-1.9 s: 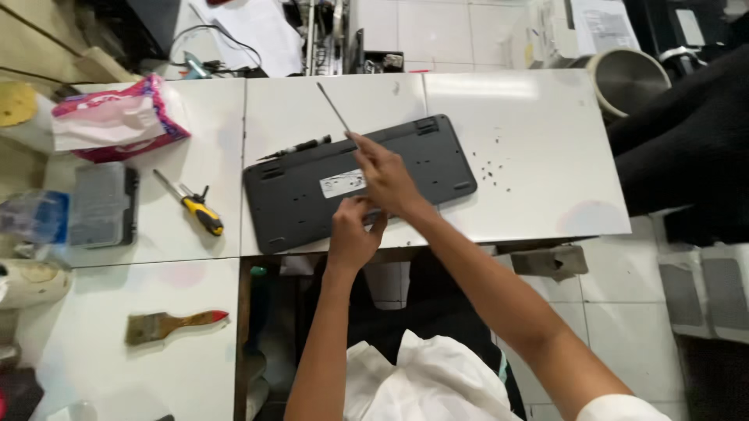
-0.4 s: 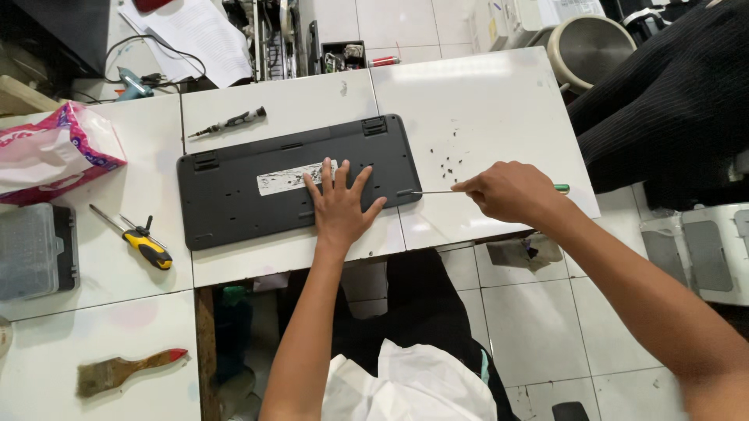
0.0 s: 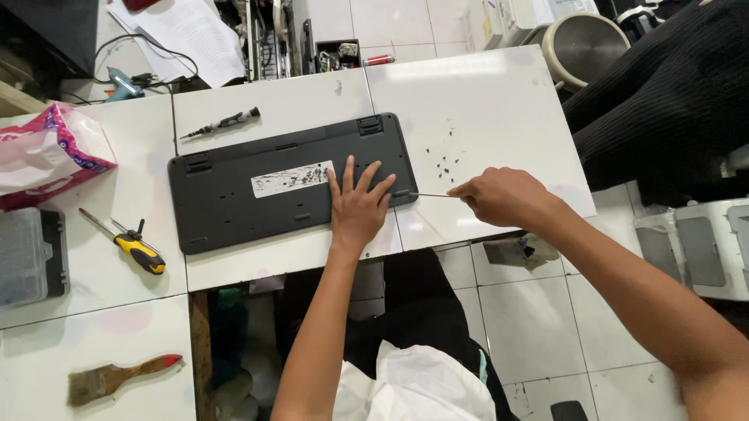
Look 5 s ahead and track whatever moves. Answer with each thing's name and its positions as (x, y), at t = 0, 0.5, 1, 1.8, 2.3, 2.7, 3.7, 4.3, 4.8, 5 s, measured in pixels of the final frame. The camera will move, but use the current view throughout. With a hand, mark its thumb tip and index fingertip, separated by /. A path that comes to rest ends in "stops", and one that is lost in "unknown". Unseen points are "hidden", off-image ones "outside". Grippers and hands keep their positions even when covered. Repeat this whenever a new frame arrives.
long green-handled screwdriver: (486, 195) (480, 193) (475, 195) (476, 202) (434, 169) (416, 170) (413, 165) (412, 164) (261, 209) (190, 235)
small black rubber foot pad: (400, 193) (400, 193) (400, 193) hidden hidden hidden (147, 204) (151, 215) (146, 228) (146, 228)
left hand: (388, 195)/(392, 179) (386, 196)/(392, 181) (387, 195)/(392, 180) (403, 197)/(405, 194) (401, 192)/(399, 192) (398, 192)/(394, 193) (147, 210)/(148, 204) (140, 218)/(142, 214) (262, 210)/(268, 204) (199, 262)/(196, 250)
right hand: (469, 200)/(458, 197) (467, 196)/(457, 194) (465, 194)/(455, 194) (465, 201)/(447, 194) (425, 169)/(417, 161) (412, 172)/(404, 162) (411, 168)/(406, 157) (412, 166)/(406, 157) (271, 223)/(250, 194) (195, 238)/(180, 204)

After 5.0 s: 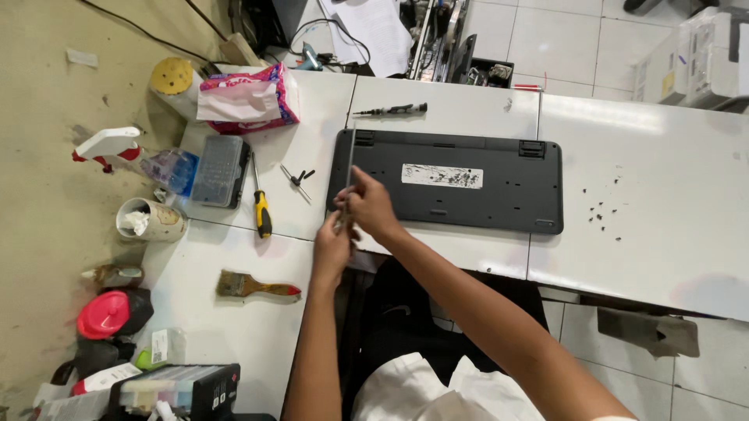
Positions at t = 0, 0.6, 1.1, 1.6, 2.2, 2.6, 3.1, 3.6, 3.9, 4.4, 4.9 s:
black keyboard: (445, 180) (445, 180) (445, 180) (445, 180) (445, 180) (445, 180) (445, 180) (445, 180) (446, 181) (447, 188) (445, 198)
long green-handled screwdriver: (349, 193) (261, 200) (277, 198) stops
black and silver precision screwdriver: (393, 110) (390, 113) (457, 114) (617, 220) (611, 219) (603, 216) (596, 218) (596, 219) (596, 222) (597, 227) (603, 238)
black battery cover: (446, 140) (446, 140) (446, 140) (446, 140) (446, 140) (446, 140) (446, 140) (446, 140) (450, 143) (451, 150) (451, 158)
left hand: (350, 217)/(345, 207) (270, 229)/(259, 216) (470, 200)/(475, 175) (545, 224)/(556, 205) (541, 227)/(562, 207) (542, 227)/(563, 207) (541, 228)/(562, 207) (542, 230)/(562, 208) (535, 251)/(555, 203) (517, 250)/(543, 173) (538, 257)/(556, 190)
right hand: (352, 197)/(348, 166) (413, 124)/(414, 92) (476, 119)/(477, 113) (632, 222)/(631, 213) (619, 221)/(615, 213) (612, 218)/(610, 213) (613, 219)/(611, 213) (607, 217)/(610, 222) (603, 214)/(616, 232) (606, 220)/(608, 230) (615, 236)/(613, 233)

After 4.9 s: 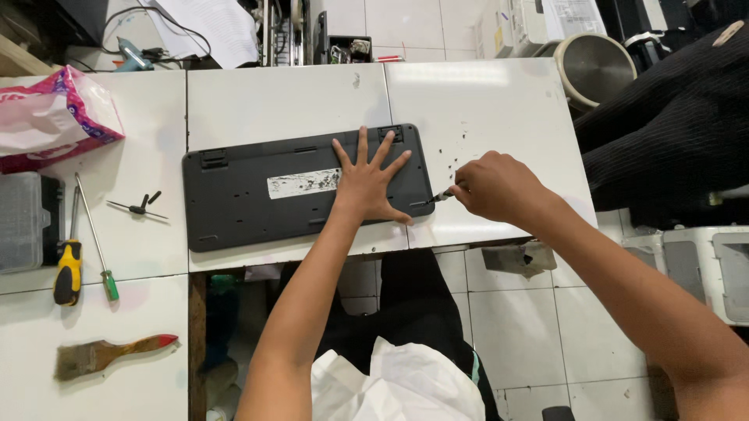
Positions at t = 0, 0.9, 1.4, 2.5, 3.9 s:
left hand: (410, 224)/(410, 155) (406, 227)/(422, 172) (406, 228)/(422, 172) (408, 228)/(422, 172) (419, 215)/(424, 209)
right hand: (460, 189)/(461, 185) (456, 200)/(462, 205) (443, 198)/(451, 204) (452, 202)/(467, 207) (458, 201)/(457, 205)

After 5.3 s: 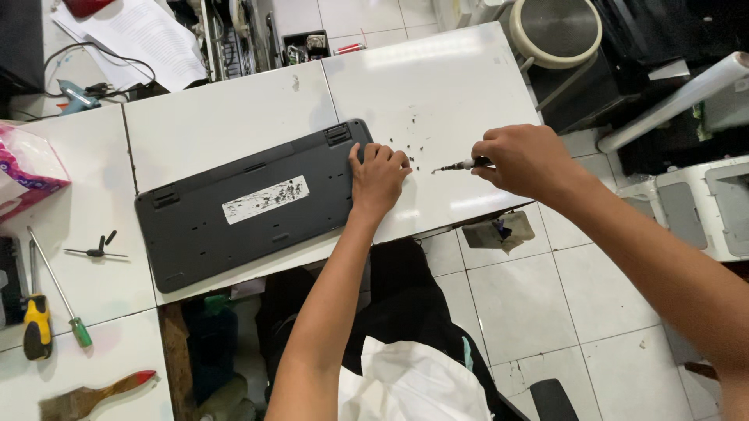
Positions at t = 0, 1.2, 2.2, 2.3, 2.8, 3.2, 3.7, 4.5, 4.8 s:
black and silver precision screwdriver: (470, 164) (425, 179) (293, 122) (258, 127) (118, 209) (98, 222) (104, 205) (98, 236) (98, 236)
thin metal bit shaft: (95, 253) (95, 253) (95, 253) (95, 253) (95, 253) (82, 250) (115, 261) (200, 160) (401, 173)
left hand: (407, 171)/(401, 168) (357, 227)/(350, 174) (310, 238)/(302, 207) (261, 237)/(250, 212) (108, 257)/(106, 268) (99, 256)/(112, 263) (97, 258)/(111, 262) (222, 214)/(225, 226) (376, 203)/(370, 166)
right hand: (483, 172)/(480, 160) (441, 191)/(433, 176) (325, 126)/(304, 111) (288, 127)/(269, 118) (140, 213)/(119, 199) (124, 236)/(111, 219) (115, 215)/(98, 197) (191, 177)/(181, 165) (402, 178)/(405, 182)

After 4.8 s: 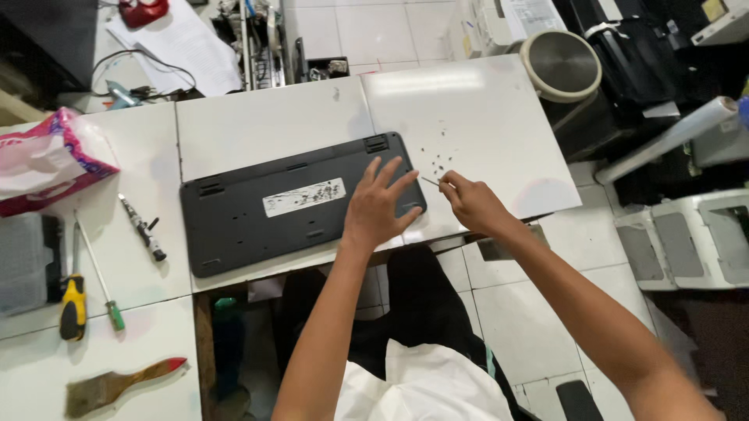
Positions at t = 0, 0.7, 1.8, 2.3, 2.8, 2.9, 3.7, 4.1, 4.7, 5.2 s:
thin metal bit shaft: (438, 184) (440, 213) (438, 218) (442, 216) (441, 217) (439, 215) (436, 214) (434, 216) (439, 186) (445, 160)
left hand: (417, 209)/(415, 174) (415, 221)/(420, 178) (421, 226)/(416, 169) (422, 225)/(417, 167) (422, 225)/(406, 154) (420, 225)/(407, 154) (420, 225)/(407, 154) (427, 221)/(421, 194) (422, 220)/(421, 202) (415, 208)/(413, 192)
right hand: (442, 187)/(442, 192) (450, 213)/(444, 211) (450, 220)/(442, 215) (454, 218)/(445, 213) (451, 218)/(444, 216) (453, 218)/(443, 215) (441, 216)/(438, 220) (439, 220)/(438, 225) (441, 218)/(439, 224) (443, 174)/(458, 174)

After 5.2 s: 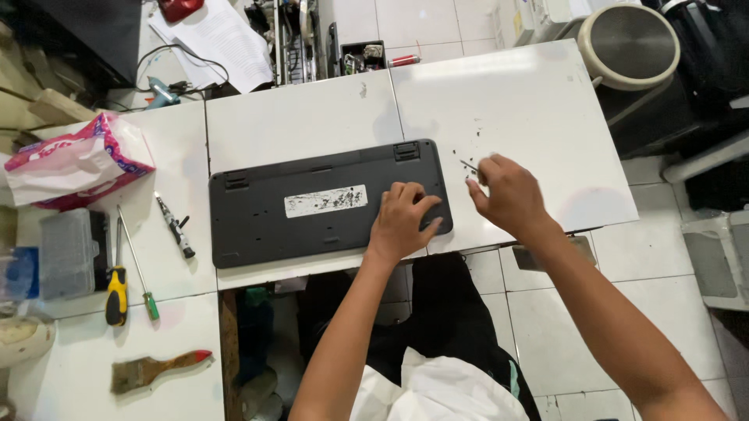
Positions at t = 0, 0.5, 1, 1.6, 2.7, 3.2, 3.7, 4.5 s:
thin metal bit shaft: (472, 168) (488, 113) (505, 50) hidden hidden hidden hidden hidden
black battery cover: (320, 164) (320, 164) (320, 164) (320, 164) (323, 186) (318, 186) (311, 207) (309, 200)
left hand: (436, 220)/(435, 202) (442, 226)/(434, 206) (435, 223)/(433, 211) (253, 187)/(251, 170) (308, 158)/(315, 158) (297, 192)/(298, 170) (295, 221)/(291, 216) (295, 220)/(293, 206)
right hand: (469, 184)/(485, 185) (408, 148)/(402, 149) (490, 47)/(491, 68) (383, 190)/(393, 197) (373, 193)/(392, 197) (374, 193)/(391, 196) (380, 197)/(394, 200) (379, 191)/(394, 200)

